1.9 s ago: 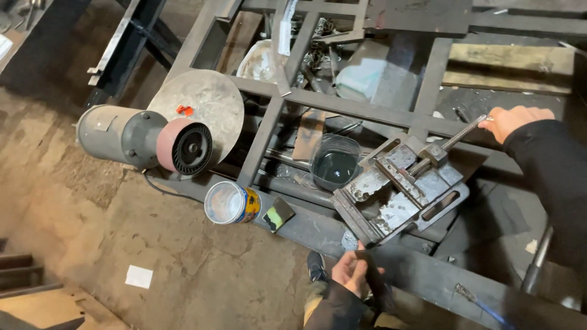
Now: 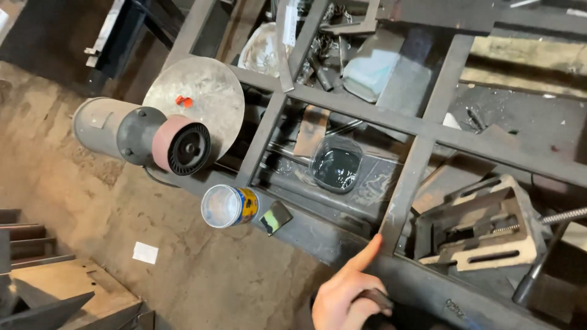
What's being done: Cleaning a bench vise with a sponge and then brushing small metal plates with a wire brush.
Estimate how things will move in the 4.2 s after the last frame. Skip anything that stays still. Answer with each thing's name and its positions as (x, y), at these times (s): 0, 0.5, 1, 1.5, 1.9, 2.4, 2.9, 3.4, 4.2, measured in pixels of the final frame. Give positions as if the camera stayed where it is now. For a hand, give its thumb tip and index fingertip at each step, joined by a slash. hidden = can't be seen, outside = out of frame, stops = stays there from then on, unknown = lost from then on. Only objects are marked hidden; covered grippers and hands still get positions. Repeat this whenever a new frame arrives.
metal bench vise: hidden hidden (464, 237) (484, 250) (480, 241) (443, 241) (410, 246) (397, 224) (402, 222)
small metal plate with a rusty side: (378, 301) (308, 306) (279, 315) outside outside hidden hidden hidden hidden
left hand: (378, 310)/(380, 300) (379, 278)/(378, 285) (344, 283)/(348, 292) (352, 307)/(356, 308) (345, 326)/(344, 327) outside (261, 302)/(269, 286) (234, 306)/(235, 297) (282, 287)/(287, 282)

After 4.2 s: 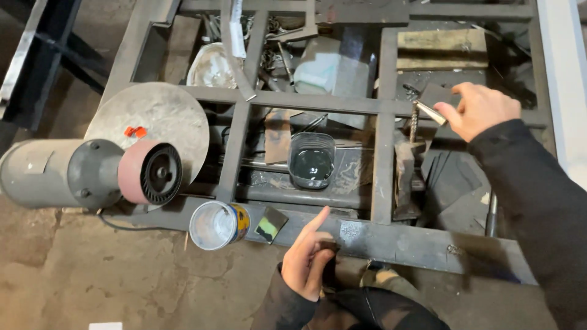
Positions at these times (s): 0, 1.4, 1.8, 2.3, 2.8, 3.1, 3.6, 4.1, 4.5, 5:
metal bench vise: (408, 170) (441, 180) stops
small metal plate with a rusty side: hidden (441, 250) (427, 247) (430, 248) (430, 248) (430, 248) (428, 244) (434, 246) (442, 245) (442, 245)
small gray metal plate: hidden (376, 245) (357, 235) (335, 231) (332, 228) (328, 228) (341, 233) stops
blue-handled wire brush: (488, 266) (488, 266) (488, 266) (488, 266) (486, 262) (472, 264) (454, 265) (451, 252) (412, 254) (474, 249)
left hand: (328, 256)/(333, 248) (345, 212)/(346, 212) (324, 207)/(325, 206) (307, 207)/(305, 204) (312, 202)/(313, 200) (320, 199)/(319, 198) (378, 237)/(383, 219) (400, 250)/(387, 242) stops
right hand: (440, 102)/(460, 92) (434, 253)/(435, 242) (424, 250)/(425, 237) (462, 257)/(472, 246) (505, 277)/(509, 272) (485, 285)/(484, 277) (461, 293)/(463, 274) (453, 287)/(452, 263) (425, 290)/(423, 267) (475, 279)/(476, 265)

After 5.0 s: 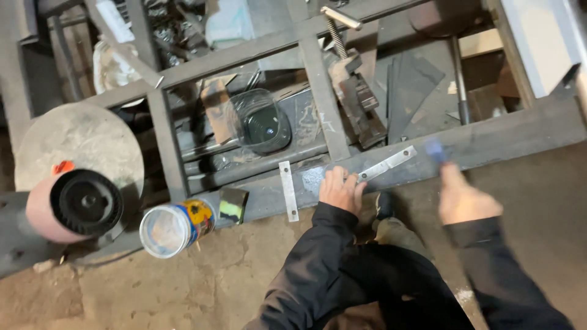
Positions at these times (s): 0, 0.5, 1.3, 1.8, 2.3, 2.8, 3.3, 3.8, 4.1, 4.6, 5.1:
small metal plate with a rusty side: (387, 164) (389, 157) (398, 164) (390, 163) (391, 169) (399, 164) (396, 167) (397, 170) (398, 170) (395, 172) (391, 174)
blue-handled wire brush: (437, 153) (433, 169) (390, 172) (450, 155) (432, 171) (387, 174) (381, 178) (401, 175) (382, 176) (417, 175) (426, 176)
left hand: (364, 183)/(356, 178) (363, 157)/(377, 137) (382, 174)/(372, 168) (377, 174)/(367, 170) (376, 180)/(365, 163) (378, 177)/(367, 172) (377, 178)/(365, 173) (374, 183)/(362, 177) (374, 182)/(362, 176) (372, 183)/(360, 179) (371, 185)/(360, 181)
right hand: (450, 182)/(448, 167) (453, 202)/(449, 179) (410, 205)/(398, 181) (468, 185)/(465, 161) (450, 199)/(447, 178) (404, 209)/(399, 189) (398, 212)/(392, 190) (416, 205)/(407, 186) (405, 209)/(395, 190) (434, 205)/(431, 182) (445, 202)/(441, 181)

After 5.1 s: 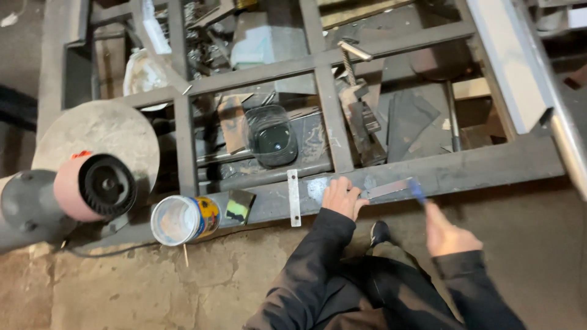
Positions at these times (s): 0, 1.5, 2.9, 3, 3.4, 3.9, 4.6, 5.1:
small metal plate with a rusty side: (387, 189) (460, 161) stops
small gray metal plate: (293, 198) (315, 192) (382, 175) (384, 175) (379, 175) stops
blue-handled wire brush: (418, 192) (436, 165) (405, 178) (370, 188) (397, 175) (389, 180) (372, 190) (376, 190)
left hand: (367, 199)/(357, 195) (317, 215)/(309, 222) (353, 193)/(347, 180) (354, 192)/(350, 187) (356, 193)/(348, 188) stops
right hand: (435, 220)/(432, 199) (447, 175)/(450, 164) (421, 204)/(416, 183) (393, 211)/(385, 190) (413, 203)/(407, 193) (402, 210)/(399, 194) (396, 217)/(384, 200) (400, 213)/(389, 202)

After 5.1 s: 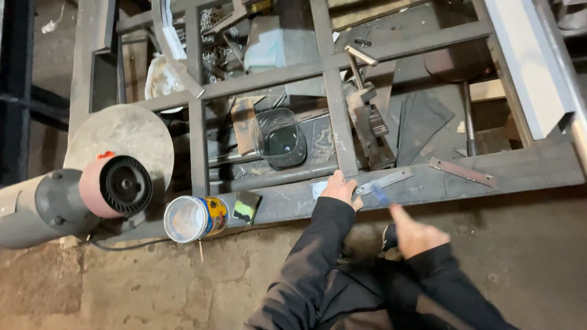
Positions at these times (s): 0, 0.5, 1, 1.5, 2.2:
blue-handled wire brush: (381, 196) (381, 191) (386, 191) (453, 172) (423, 194)
left hand: (358, 198)/(350, 193) (358, 199)/(354, 189) (356, 199)/(354, 190) (368, 200)/(365, 197) (382, 196)/(374, 189)
right hand: (404, 220)/(392, 209) (399, 218)/(395, 197) (403, 218)/(398, 201) (475, 206)/(471, 184) (441, 222)/(439, 202)

